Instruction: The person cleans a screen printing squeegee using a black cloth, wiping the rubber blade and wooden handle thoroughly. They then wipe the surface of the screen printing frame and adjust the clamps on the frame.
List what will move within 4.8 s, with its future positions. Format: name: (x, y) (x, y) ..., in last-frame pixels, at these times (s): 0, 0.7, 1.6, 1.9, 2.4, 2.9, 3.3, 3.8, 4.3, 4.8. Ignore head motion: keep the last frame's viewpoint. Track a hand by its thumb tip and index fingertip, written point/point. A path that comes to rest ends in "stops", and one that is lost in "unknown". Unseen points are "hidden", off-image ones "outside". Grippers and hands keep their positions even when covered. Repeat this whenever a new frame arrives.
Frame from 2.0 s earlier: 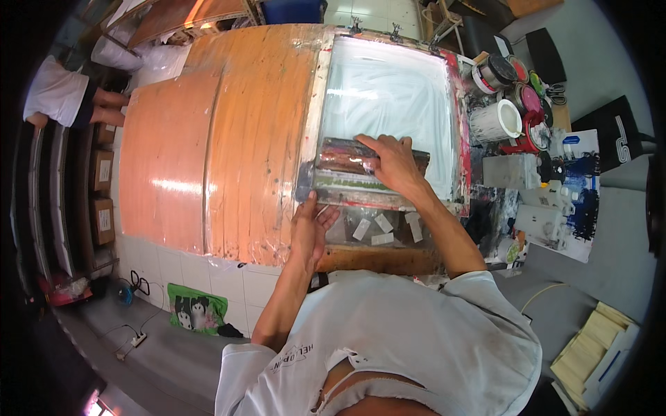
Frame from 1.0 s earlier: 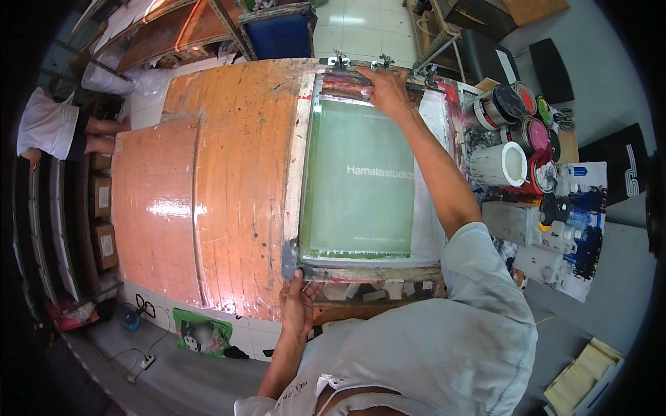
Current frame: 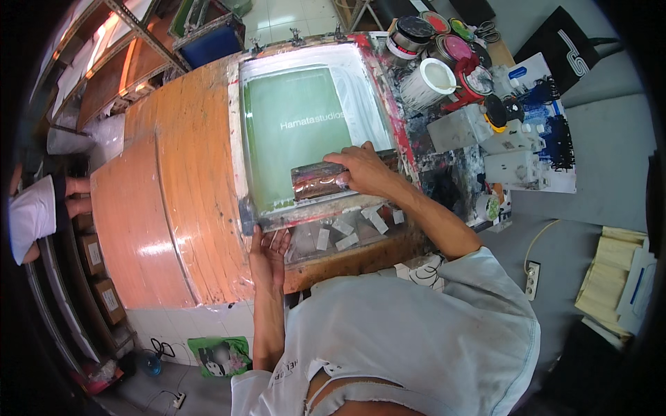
wooden squeegee with red blade: (343, 175) (312, 51) (313, 178) (298, 92) (303, 86) (346, 179) (321, 97) (303, 52) (300, 58) (290, 58)
left hand: (255, 227)/(268, 222) (256, 237)/(266, 234) (262, 228)/(274, 221) (262, 235)/(274, 233) (263, 237)/(272, 242) (260, 228)/(271, 224) (260, 233)/(270, 230) (262, 239)/(272, 237) (269, 247)/(274, 246) (280, 81)/(264, 71)
right hand: (344, 177)/(327, 162) (307, 54)/(295, 40) (315, 177)/(294, 163) (299, 93)/(282, 80) (304, 83)/(290, 70) (347, 182)/(328, 165) (319, 97)/(304, 83) (303, 53)/(290, 40) (301, 60)/(282, 47) (324, 46)/(317, 6)

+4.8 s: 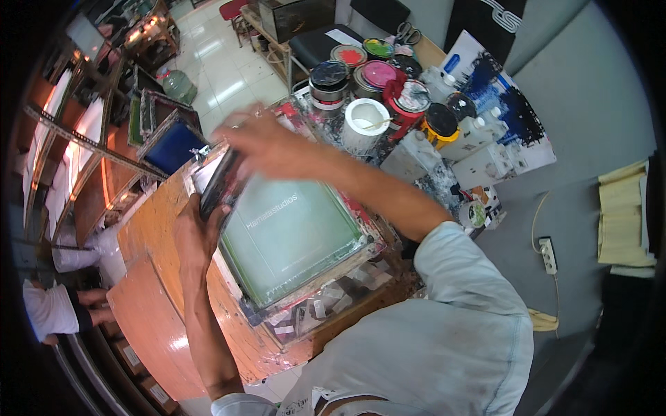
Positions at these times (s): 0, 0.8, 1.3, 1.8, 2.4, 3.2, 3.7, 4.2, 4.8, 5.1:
wooden squeegee with red blade: (223, 182) (229, 222) (232, 249) (220, 258) (188, 237) (205, 262) (214, 264) (184, 249) (173, 275) (199, 292)
small ink-stained gray rag: (413, 95) (405, 97) (221, 189) (201, 209) (226, 248) (193, 202) (188, 213) (216, 249) (247, 257) (214, 221)
left hand: (223, 208)/(207, 202) (231, 234)/(236, 239) (238, 265)/(239, 265) (225, 268)/(229, 275) (191, 246)/(199, 255) (208, 276)/(215, 278) (221, 276)/(223, 280) (190, 261)/(198, 265) (178, 284)/(193, 273) (208, 306)/(227, 297)
right hand: (241, 166)/(216, 137) (405, 99)/(400, 86) (227, 185)/(221, 181) (196, 207)/(202, 207) (220, 241)/(225, 242) (191, 203)/(192, 193) (186, 214)/(188, 210) (211, 247)/(212, 245) (244, 255)/(243, 246) (214, 223)/(214, 209)

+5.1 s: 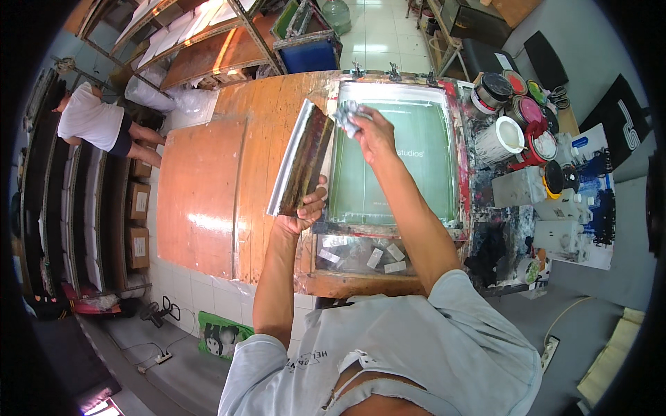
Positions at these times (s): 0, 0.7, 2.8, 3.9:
wooden squeegee with red blade: (301, 159) (319, 158) (299, 150) (329, 168)
small ink-stained gray rag: (350, 116) (312, 147) (430, 169) (549, 149)
left hand: (297, 177)/(324, 180) (317, 172)/(326, 179) (284, 162)/(292, 171) (313, 174)/(319, 185)
right hand: (351, 117)/(355, 107) (322, 151)/(319, 145) (435, 173)/(435, 162) (476, 272)/(479, 263)

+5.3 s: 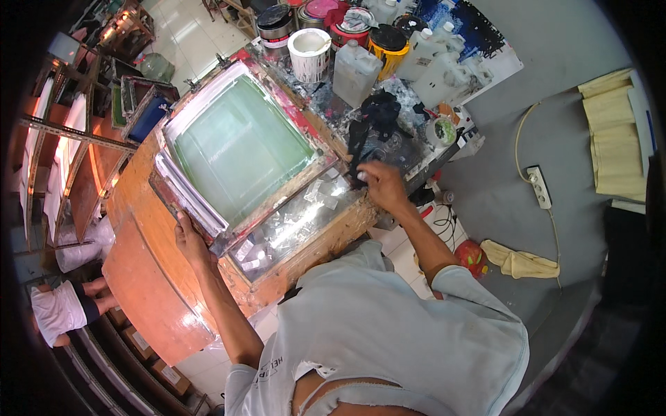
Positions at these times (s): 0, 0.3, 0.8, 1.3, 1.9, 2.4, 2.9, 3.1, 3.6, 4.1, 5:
wooden squeegee with red blade: (188, 200) (192, 193) (196, 200) (235, 195) (212, 204) (200, 209) (150, 193) (138, 192) (226, 162) (240, 147) (237, 113)
black cloth with loose strips: (359, 146) (383, 154) (361, 159) (211, 149) (195, 178) (183, 187) (167, 233) (199, 243) (219, 102) (246, 106) (413, 143)
left hand: (180, 211)/(192, 217) (184, 209)/(196, 213) (187, 214)/(198, 218) (232, 206)/(231, 210) (210, 219)/(212, 221) (201, 226)/(208, 229) (158, 223)/(172, 221) (140, 215)/(156, 209) (229, 196)/(229, 189) (243, 164)/(239, 173) (220, 132)/(239, 120)
right hand: (368, 174)/(361, 166) (424, 107)/(424, 116) (361, 173)/(353, 162) (235, 145)/(222, 133) (209, 190)/(198, 183) (197, 194)/(186, 190) (205, 230)/(188, 232) (247, 196)/(227, 197) (217, 77)/(212, 71) (241, 106)/(242, 110) (437, 130)/(426, 122)

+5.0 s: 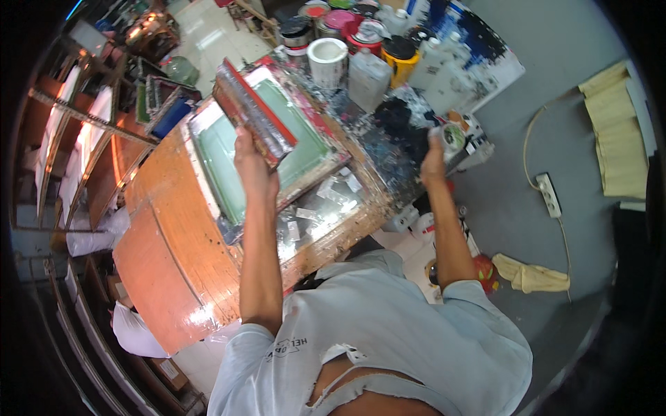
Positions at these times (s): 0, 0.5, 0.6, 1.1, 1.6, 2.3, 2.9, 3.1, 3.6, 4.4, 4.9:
wooden squeegee with red blade: (253, 112) (269, 166) (274, 170) (300, 182) (299, 180) (284, 190) (285, 213) (274, 208) (273, 202) (232, 175) (194, 174)
black cloth with loose strips: (414, 144) (406, 146) (388, 143) (317, 105) (316, 106) (338, 94) (296, 129) (292, 135) (306, 112) (251, 190) (311, 203)
left hand: (237, 128)/(255, 119) (266, 176)/(302, 166) (269, 186)/(307, 174) (298, 193)/(333, 187) (299, 195)/(330, 188) (268, 200)/(320, 196) (268, 221)/(282, 206) (252, 218)/(254, 199) (249, 221)/(241, 200) (221, 194)/(236, 200) (189, 190)/(210, 181)
right hand: (439, 133)/(429, 127) (412, 149)/(415, 142) (388, 143)/(387, 132) (314, 113)/(312, 100) (312, 116)/(312, 102) (336, 81)/(332, 76) (292, 115)/(287, 114) (302, 123)/(285, 111) (297, 103)/(291, 91) (279, 214)/(258, 203) (311, 182)/(304, 161)

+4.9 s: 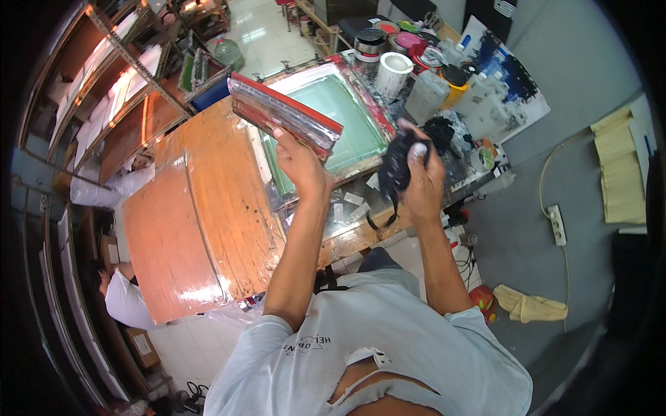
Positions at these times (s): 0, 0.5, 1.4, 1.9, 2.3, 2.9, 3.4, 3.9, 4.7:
wooden squeegee with red blade: (284, 118) (301, 149) (375, 112) (386, 111) (405, 114) (419, 154) (405, 161) (381, 155) (312, 148)
black cloth with loose strips: (398, 166) (373, 172) (456, 118) (446, 154) (444, 129) (441, 101) (436, 109) (400, 132) (420, 180)
left hand: (274, 130)/(297, 130) (299, 158)/(307, 148) (381, 123)/(390, 122) (390, 119)/(410, 114) (388, 130)/(409, 131) (414, 171)/(436, 168) (397, 166)/(392, 163) (373, 166)/(373, 168) (308, 163)/(319, 153)
right hand: (405, 147)/(398, 132) (390, 129)/(373, 141) (457, 96)/(451, 102) (435, 159)/(436, 148) (415, 193)/(414, 180) (440, 84)/(442, 78) (432, 109)/(431, 96) (402, 133)/(398, 123) (413, 171)/(411, 160)

